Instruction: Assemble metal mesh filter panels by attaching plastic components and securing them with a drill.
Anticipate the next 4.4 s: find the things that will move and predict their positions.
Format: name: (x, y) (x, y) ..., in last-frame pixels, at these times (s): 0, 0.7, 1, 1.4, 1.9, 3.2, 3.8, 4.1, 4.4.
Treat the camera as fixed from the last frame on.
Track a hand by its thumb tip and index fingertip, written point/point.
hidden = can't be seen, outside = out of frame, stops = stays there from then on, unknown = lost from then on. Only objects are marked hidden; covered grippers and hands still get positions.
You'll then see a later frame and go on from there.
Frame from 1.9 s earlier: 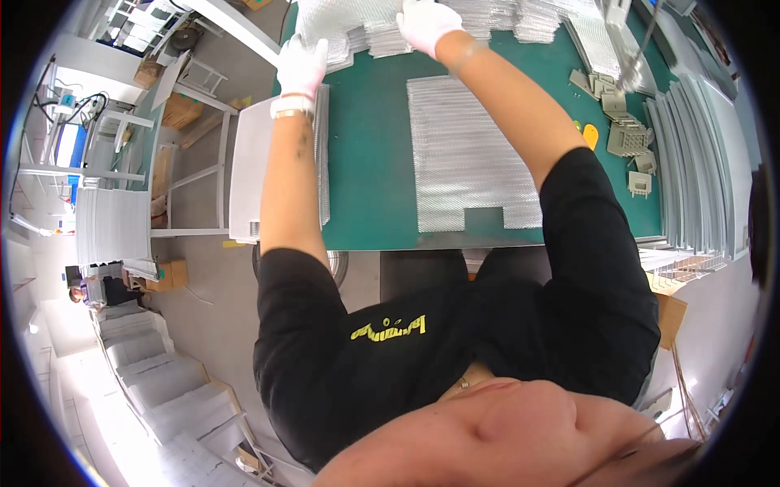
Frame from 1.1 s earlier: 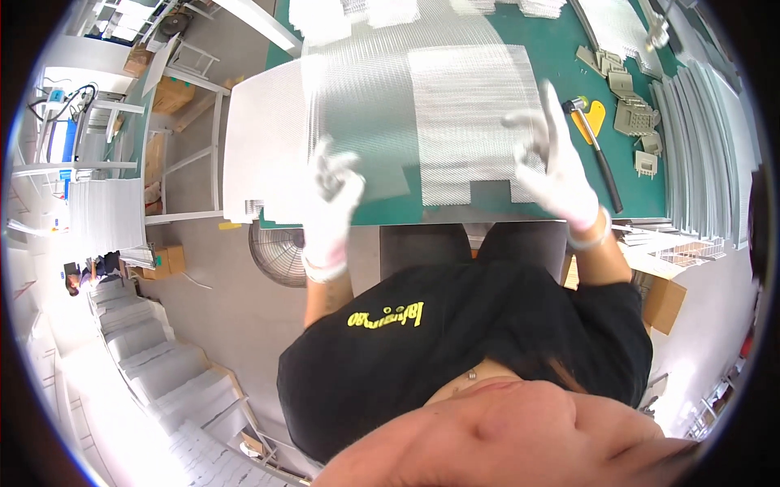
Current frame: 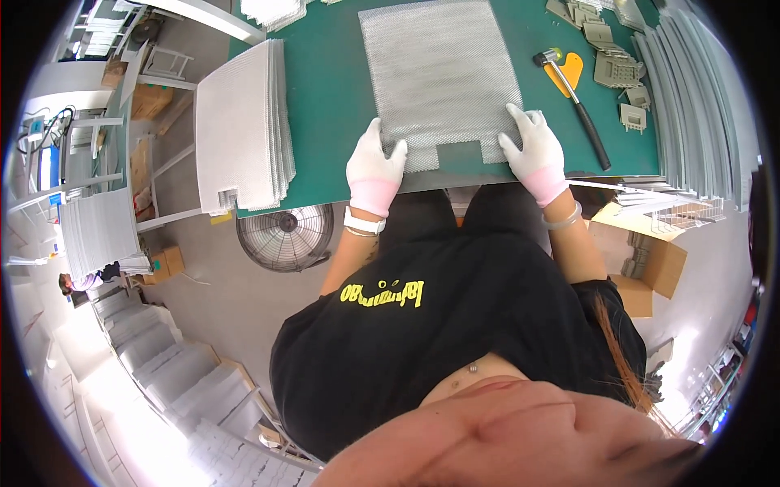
notched metal mesh sheet: hidden hidden hidden outside outside (443, 71) (442, 82) stops
left hand: (403, 141)/(377, 120) (408, 132)/(398, 108) (376, 141)/(356, 115) (375, 145)/(356, 114) (406, 146)/(391, 110) (414, 150)/(375, 112) (418, 135)/(384, 100) (416, 135)/(386, 101) (414, 133)/(380, 96)
right hand: (504, 135)/(511, 105) (564, 3)/(577, 1) outside outside outside (524, 139)/(539, 92) (509, 123)/(519, 91) (508, 123)/(516, 96) (509, 123)/(516, 98)

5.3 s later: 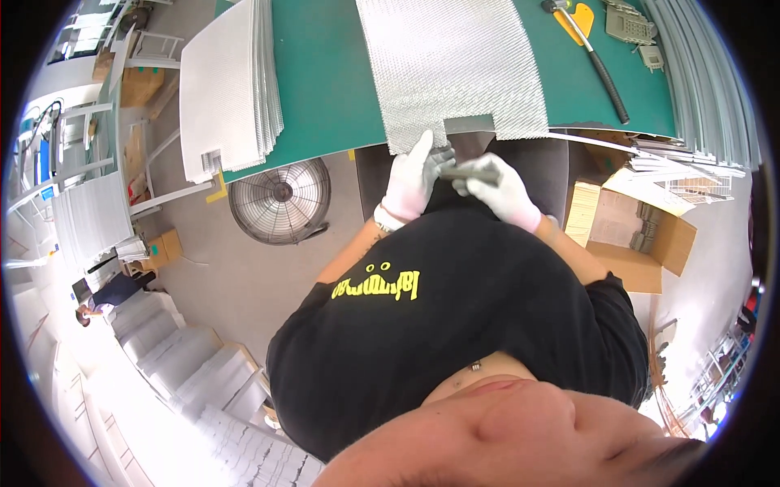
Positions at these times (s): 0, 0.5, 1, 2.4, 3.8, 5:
stack of notched metal mesh sheets: (453, 61) (454, 70) (455, 74) (447, 75) (469, 66) (455, 45)
grey-green plastic latch: (469, 173) (472, 154) (472, 154) (465, 153) (504, 136) (480, 105)
bendable aluminium frame strip: (597, 141) (597, 141) (597, 141) (597, 141) (597, 141) (475, 192)
left hand: (425, 138)/(441, 140) (437, 139)/(451, 137) (441, 149)/(454, 148) (453, 152)/(468, 152) (490, 110)/(512, 85) (197, 195)/(210, 188)
right hand: (472, 177)/(470, 171) (480, 149)/(470, 145) (478, 151)/(468, 157) (501, 139)/(493, 151) (485, 142)/(473, 145) (731, 253)/(731, 246)

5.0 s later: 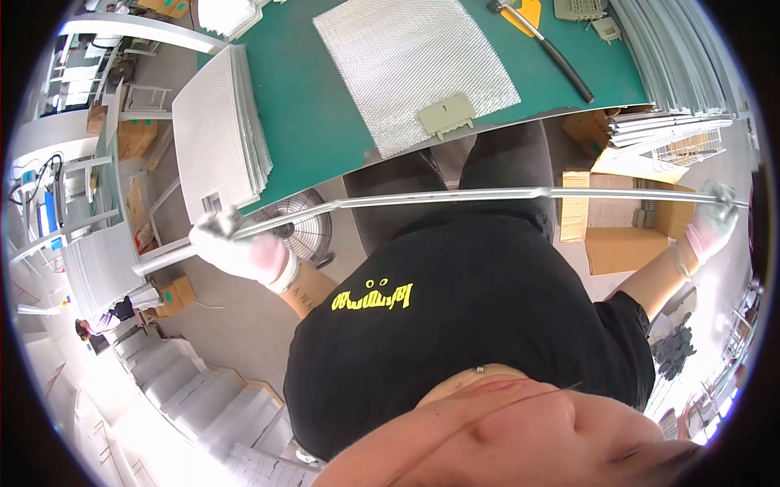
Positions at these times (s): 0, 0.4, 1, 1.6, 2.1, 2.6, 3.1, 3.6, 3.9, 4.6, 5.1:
stack of notched metal mesh sheets: (414, 63) (414, 63) (430, 60) (404, 15) (403, 19) (406, 30) (412, 21) (282, 21) outside outside outside
grey-green plastic latch: (446, 116) (446, 116) (443, 121) (410, 58) (414, 65) (423, 80) (436, 80) (366, 162) (332, 96) outside outside
bendable aluminium frame strip: (451, 196) (515, 244) (541, 203) (527, 189) (524, 184) (531, 174) (540, 178) (524, 207) (414, 212) (418, 122) (412, 117)
left hand: (202, 229)/(214, 222) (401, 171)/(393, 151) (503, 120)/(524, 119) (472, 41)/(485, 36) (484, 52)/(493, 49) (375, 114)/(377, 95) (346, 113)/(323, 86) (259, 235)/(249, 210) (217, 201)/(208, 208) (255, 59)/(232, 36) (248, 62)/(231, 37)
right hand: (730, 205)/(729, 197) (585, 3)/outside (539, 126)/(544, 95) (527, 110)/(511, 81) (511, 106)/(504, 76) (477, 57)/(482, 61) (515, 61)/(498, 47) (483, 90)/(464, 27) (491, 15)/outside outside outside

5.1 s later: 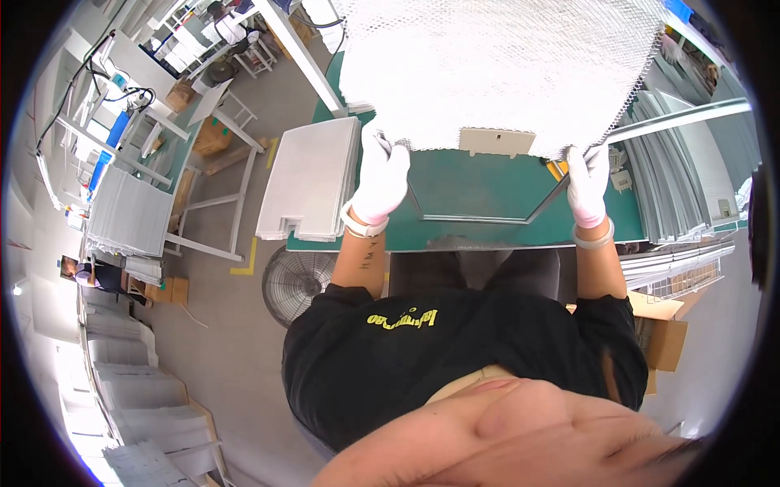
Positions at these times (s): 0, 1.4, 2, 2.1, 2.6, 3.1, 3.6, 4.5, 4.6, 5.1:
stack of notched metal mesh sheets: (494, 67) (493, 86) (476, 108) (481, 119) (482, 170) (489, 182) (487, 292) (482, 287) (494, 268) (479, 186)
grey-green plastic latch: (496, 141) (495, 151) (479, 185) (480, 188) (475, 217) (474, 218) (472, 219) (472, 216) (487, 205) (482, 204)
bendable aluminium frame strip: (475, 219) (474, 220) (476, 216) (475, 218) (477, 219) (503, 183) (480, 211) (472, 209) (487, 201) (480, 191)
left hand: (396, 141)/(394, 119) (407, 149)/(402, 136) (417, 171)/(408, 147) (403, 143)/(395, 137) (422, 193)/(413, 178) (370, 205)/(390, 192) (431, 254)/(451, 234) (411, 244)/(427, 229) (414, 261)/(433, 239) (407, 194)/(406, 181)
right hand: (571, 144)/(577, 117) (568, 152)/(579, 169) (559, 149)/(562, 133) (563, 131)/(571, 136) (538, 189)/(539, 172) (583, 157)/(580, 161) (594, 316)/(593, 296) (582, 316)/(588, 294) (594, 283)/(596, 268) (584, 194)/(575, 174)

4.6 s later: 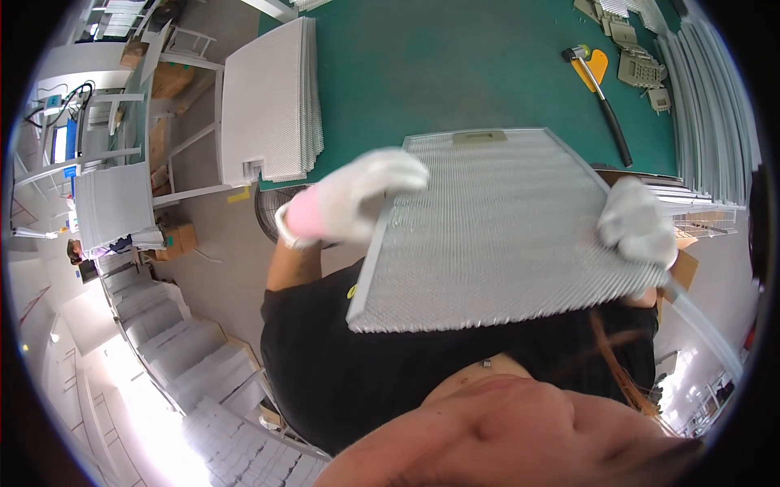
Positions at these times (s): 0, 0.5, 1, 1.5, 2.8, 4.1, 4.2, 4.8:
stack of notched metal mesh sheets: (494, 231) (462, 147) (460, 99) (457, 116) (428, 99) (390, 42) (390, 41) (384, 55)
grey-green plastic latch: (479, 138) (470, 147) (456, 159) (454, 179) (435, 173) (314, 52) (313, 51) (312, 60)
bendable aluminium frame strip: (478, 130) (463, 156) (459, 164) (455, 185) (433, 181) (298, 50) (299, 49) (298, 57)
black-handled mallet: (602, 100) (602, 100) (602, 100) (602, 100) (602, 100) (733, 136) (658, 137) (597, 114)
left hand: (390, 212)/(408, 185) (334, 194)/(334, 156) (306, 100)/(302, 85) (340, 91)/(330, 85) (303, 62)/(266, 48) (555, 59)/outside (554, 56)/outside (563, 86)/(559, 41)
right hand: (623, 276)/(628, 238) (635, 157)/(621, 114) (622, 58)/outside (595, 54)/(555, 25) (526, 52)/(454, 18) (705, 179)/(708, 121) (664, 171)/(658, 124) (603, 111)/(602, 78)

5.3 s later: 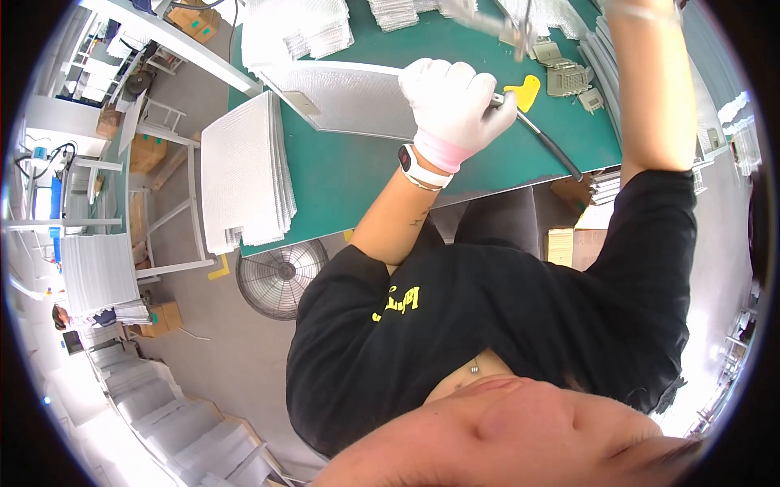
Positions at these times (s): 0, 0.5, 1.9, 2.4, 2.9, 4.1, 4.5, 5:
stack of notched metal mesh sheets: (356, 97) (362, 93) (357, 136) (391, 178) (420, 186) (500, 247) (490, 242) (477, 234)
grey-green plastic latch: (301, 102) (306, 95) hidden (331, 135) (374, 129) hidden hidden hidden
bendable aluminium frame strip: (289, 100) (294, 95) (272, 110) (324, 125) (374, 113) (513, 236) (506, 221) (495, 200)
orange drill with grey screw feeder: (512, 18) (481, 12) (492, 20) (496, 32) (500, 31) (507, 141) (541, 156) hidden
left hand: (503, 94)/(484, 100) (501, 95)/(498, 83) (465, 204)/(448, 190) (385, 170)/(347, 139) (369, 122)/(349, 123) (468, 236)/(469, 213) (471, 239)/(475, 210) (456, 201)/(443, 188)

